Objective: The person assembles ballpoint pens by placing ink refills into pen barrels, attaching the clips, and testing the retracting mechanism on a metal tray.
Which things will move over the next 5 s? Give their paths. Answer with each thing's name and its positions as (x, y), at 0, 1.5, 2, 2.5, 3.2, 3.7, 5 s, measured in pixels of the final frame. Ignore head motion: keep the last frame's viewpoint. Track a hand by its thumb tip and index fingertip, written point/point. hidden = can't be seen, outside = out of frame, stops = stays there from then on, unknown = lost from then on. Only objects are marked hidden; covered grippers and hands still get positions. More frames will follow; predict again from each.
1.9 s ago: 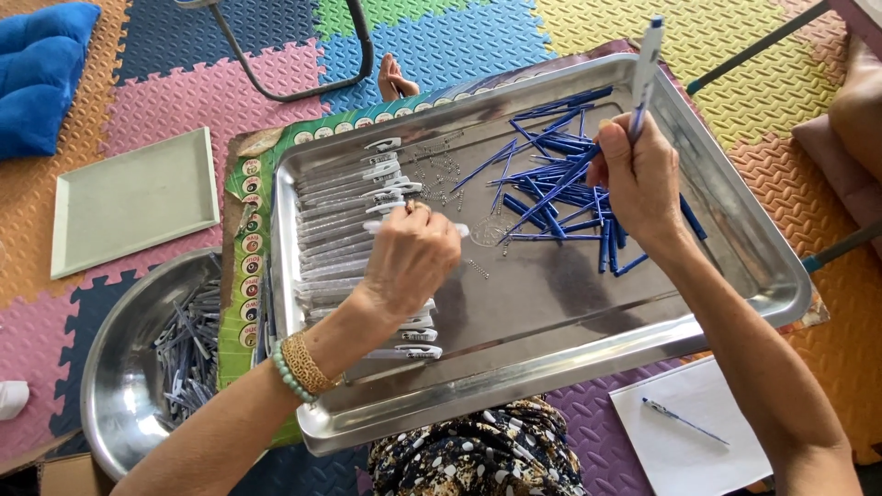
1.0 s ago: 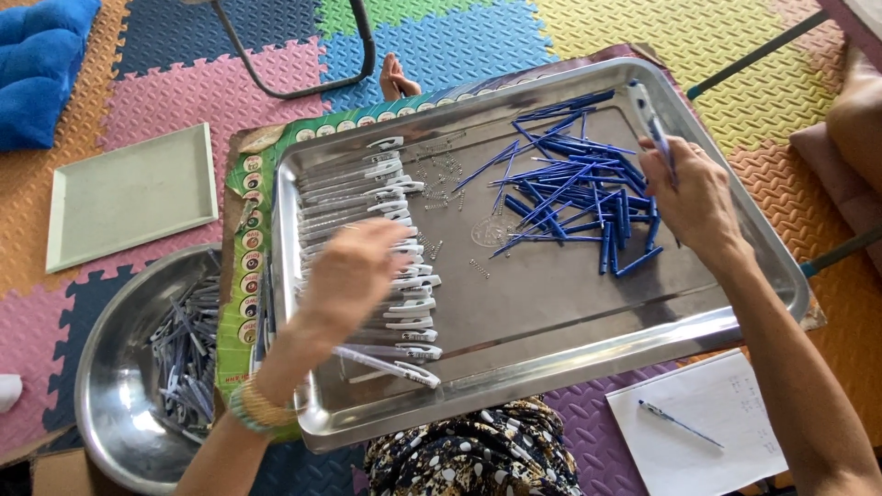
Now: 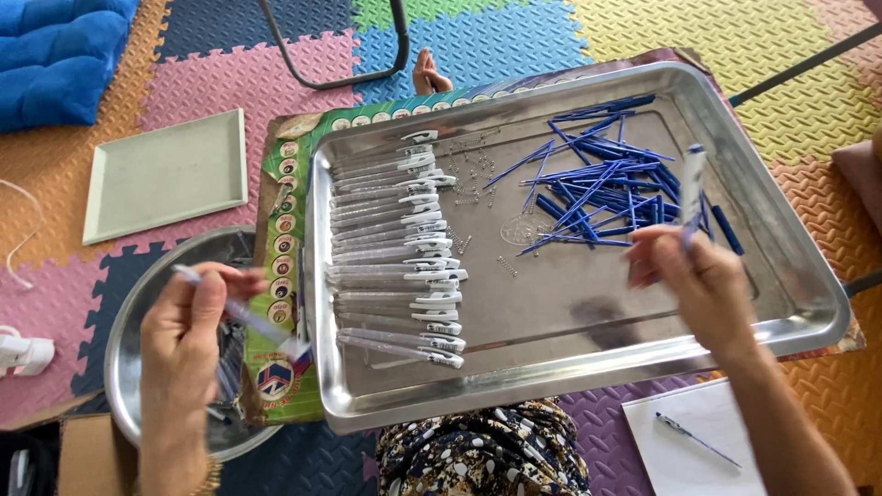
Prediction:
white and blue retractable pen: (690, 207) (596, 282) (550, 396) (574, 324) (628, 118) (617, 106) (617, 135)
clear pen barrel with white clip: (241, 313) (481, 316) (484, 315) (484, 304) (468, 319) (443, 241) hidden
blue pen plunger: hidden hidden hidden hidden (555, 199) (593, 167) hidden
left hand: (229, 283)/(247, 284) (484, 321)/(496, 286) (494, 315)/(491, 278) (493, 302)/(495, 268) (480, 315)/(492, 284) (441, 253)/(453, 249) (294, 301)/(278, 275)
right hand: (652, 248)/(627, 246) (501, 299)/(510, 287) (495, 322)/(496, 320) (498, 294)/(507, 296) (581, 156)/(565, 187) (593, 137)/(594, 155) (611, 171)/(634, 189)

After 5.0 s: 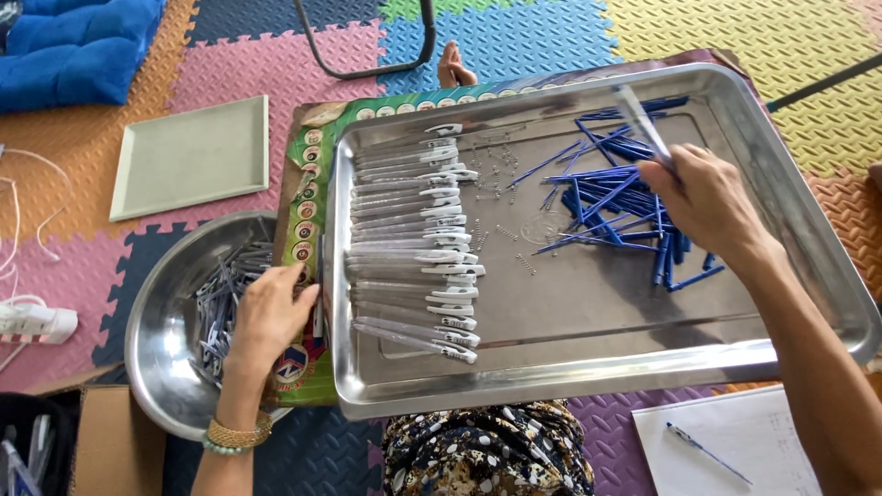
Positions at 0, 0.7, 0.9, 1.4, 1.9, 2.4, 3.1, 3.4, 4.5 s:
white and blue retractable pen: (650, 135) (683, 204) (602, 273) (574, 240) (615, 281) (632, 290) (658, 195) (622, 137) (706, 105)
clear pen barrel with white clip: (317, 289) (279, 286) (315, 283) (513, 321) (499, 315) (504, 312) (502, 297) (499, 292) (400, 237)
left hand: (314, 286)/(299, 260) (289, 294)/(285, 278) (347, 286)/(325, 281) (494, 346)/(504, 316) (508, 328)/(515, 287) (516, 327)/(516, 280) (508, 302)/(520, 273) (500, 303)/(516, 274) (400, 242)/(408, 220)
right hand: (641, 172)/(664, 191) (643, 244)/(626, 263) (553, 297)/(529, 290) (529, 284)/(525, 292) (528, 305)/(535, 293) (525, 293)/(539, 284) (591, 221)/(568, 218) (598, 179)/(580, 213) (700, 132)/(691, 142)

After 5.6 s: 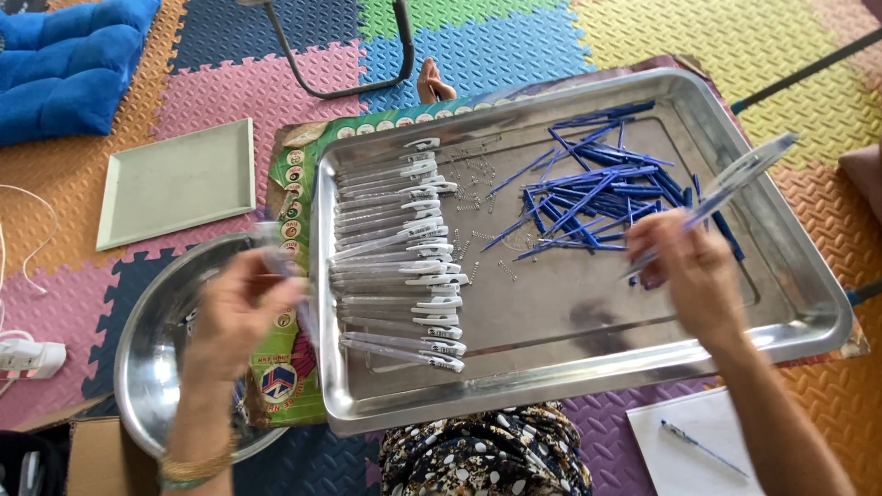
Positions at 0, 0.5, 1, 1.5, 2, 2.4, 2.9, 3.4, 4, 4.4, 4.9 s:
white and blue retractable pen: (710, 204) (569, 273) (582, 274) (578, 289) (554, 203) (642, 101) (594, 105) (664, 103) (731, 167) (706, 198) (674, 218)
clear pen barrel with white clip: (289, 287) (455, 301) (467, 304) (471, 311) (471, 302) (439, 303) (420, 238) (397, 257) hidden hidden hidden
blue pen plunger: hidden hidden hidden hidden hidden (585, 158) (577, 151) (636, 157) hidden hidden hidden
left hand: (303, 291)/(301, 263) (468, 314)/(467, 270) (487, 313)/(482, 265) (486, 309)/(475, 269) (487, 307)/(496, 270) (456, 305)/(462, 276) (432, 243)/(426, 248) (406, 262)/(406, 251) (308, 302)/(288, 276) (292, 307)/(289, 276) (204, 310)/(203, 290)
right hand: (653, 224)/(629, 242) (488, 285)/(498, 274) (493, 284)/(506, 276) (494, 288)/(510, 291) (517, 234)/(502, 232) (613, 117)/(602, 149) (583, 122)/(602, 142) (652, 121)/(652, 135) (700, 184)/(681, 181) (679, 215)/(662, 208) (630, 244)/(605, 238)

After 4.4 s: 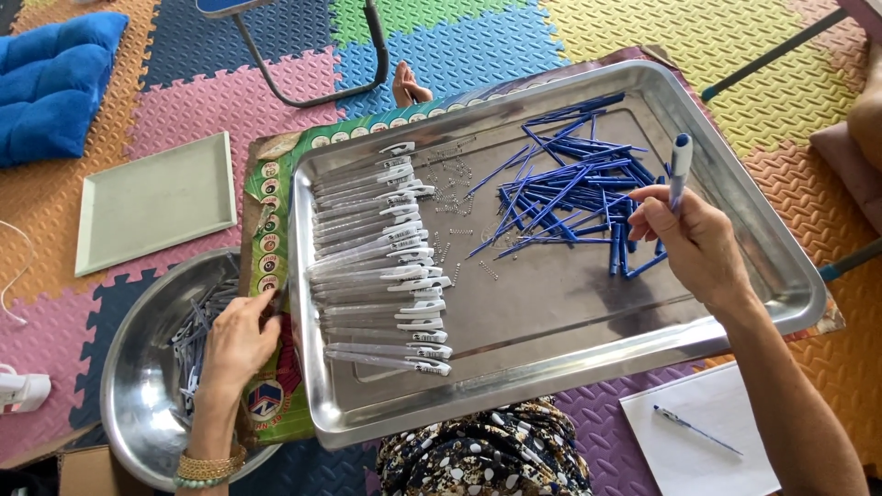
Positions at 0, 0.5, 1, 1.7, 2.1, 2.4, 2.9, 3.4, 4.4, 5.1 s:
white and blue retractable pen: (675, 186) (645, 207) (468, 285) (565, 269) (568, 275) (523, 380) (529, 205) (630, 95) (490, 203) (494, 215)
clear pen barrel with white clip: hidden (223, 275) (457, 345) (453, 324) (456, 322) (457, 318) (455, 319) (415, 254) (381, 238) hidden
pile of blue refills and plungers: (579, 190) (579, 190) (579, 190) (579, 190) (579, 190) (579, 190) (579, 190) (579, 190) (579, 190) (610, 188)
left hand: (275, 319)/(271, 288) (181, 329)/(178, 308) (455, 343)/(464, 314) (468, 327)/(467, 285) (473, 325)/(467, 288) (475, 312)/(467, 287) (474, 314)/(481, 288) (423, 266)/(438, 256) (380, 248)/(399, 235) (417, 278)/(408, 244)
right hand: (651, 204)/(634, 198) (604, 236)/(580, 231) (470, 296)/(456, 287) (482, 300)/(486, 290) (474, 298)/(482, 287) (466, 324)/(465, 322) (496, 237)/(487, 250) (595, 126)/(583, 145) (492, 217)/(492, 201) (506, 223)/(518, 216)

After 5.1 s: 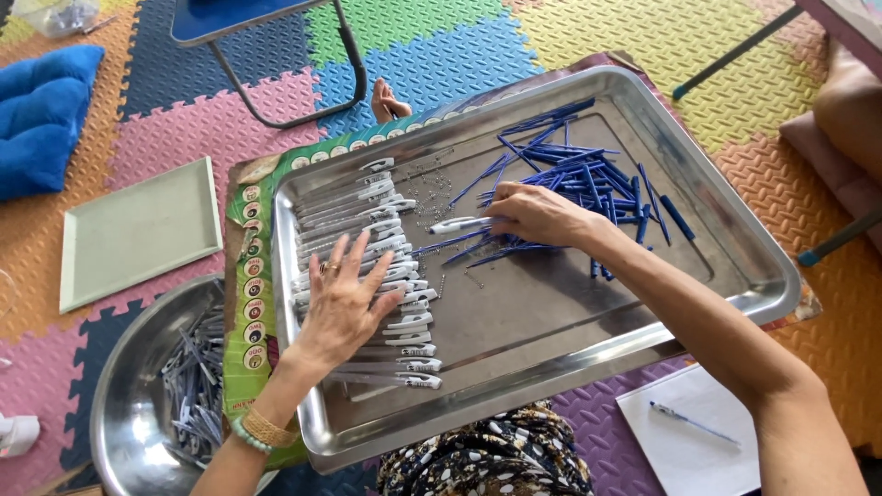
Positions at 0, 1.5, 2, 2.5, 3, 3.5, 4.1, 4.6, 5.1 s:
white and blue retractable pen: (475, 222) (446, 183) (484, 176) (489, 186) (491, 186) (493, 194) (523, 215) (522, 240) (529, 251)
clear pen barrel with white clip: hidden hidden hidden hidden hidden hidden (196, 383) (398, 296) (424, 296)
pile of blue refills and plungers: (572, 190) (569, 177) (551, 182) (562, 184) stops
left hand: (403, 289)/(392, 257) (306, 233)/(303, 208) (237, 356)/(230, 327) (256, 236)/(253, 210) (293, 329)/(282, 298) (321, 452)/(294, 386) (215, 414)/(189, 386) (406, 313)/(404, 267) (440, 306)/(435, 267)
right hand: (488, 229)/(498, 221) (469, 193)/(465, 182) (509, 196)/(505, 188) (503, 211)/(502, 203) (505, 213)/(503, 204) (506, 219)/(502, 210) (551, 235)/(562, 237) (449, 288)/(446, 274) (444, 280)/(455, 269)

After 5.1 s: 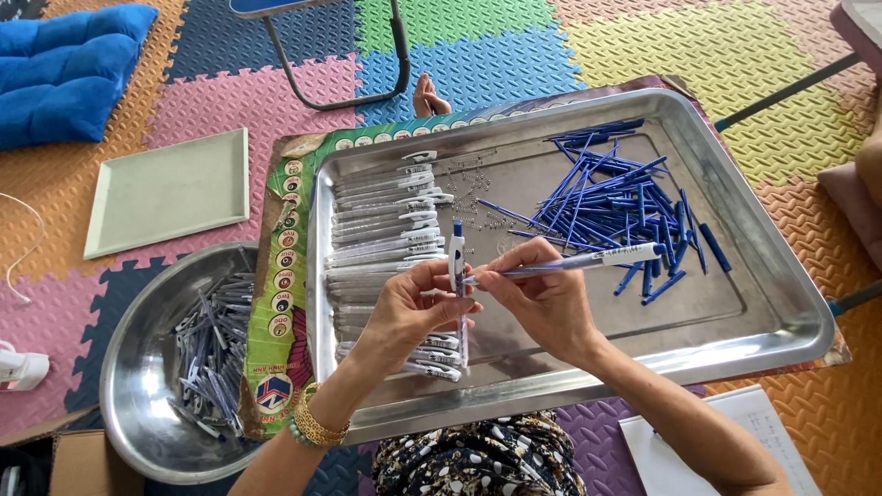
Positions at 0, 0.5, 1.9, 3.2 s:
white and blue retractable pen: (572, 263) (520, 376) (565, 167) (677, 245)
clear pen barrel with white clip: (459, 292) (470, 288) (444, 223) hidden
left hand: (474, 304)/(472, 265) (482, 292)/(479, 258) (429, 231)/(448, 233) (230, 389)/(215, 382)
right hand: (483, 279)/(495, 270) (479, 302)/(478, 302) (572, 175)/(568, 167) (666, 245)/(661, 230)

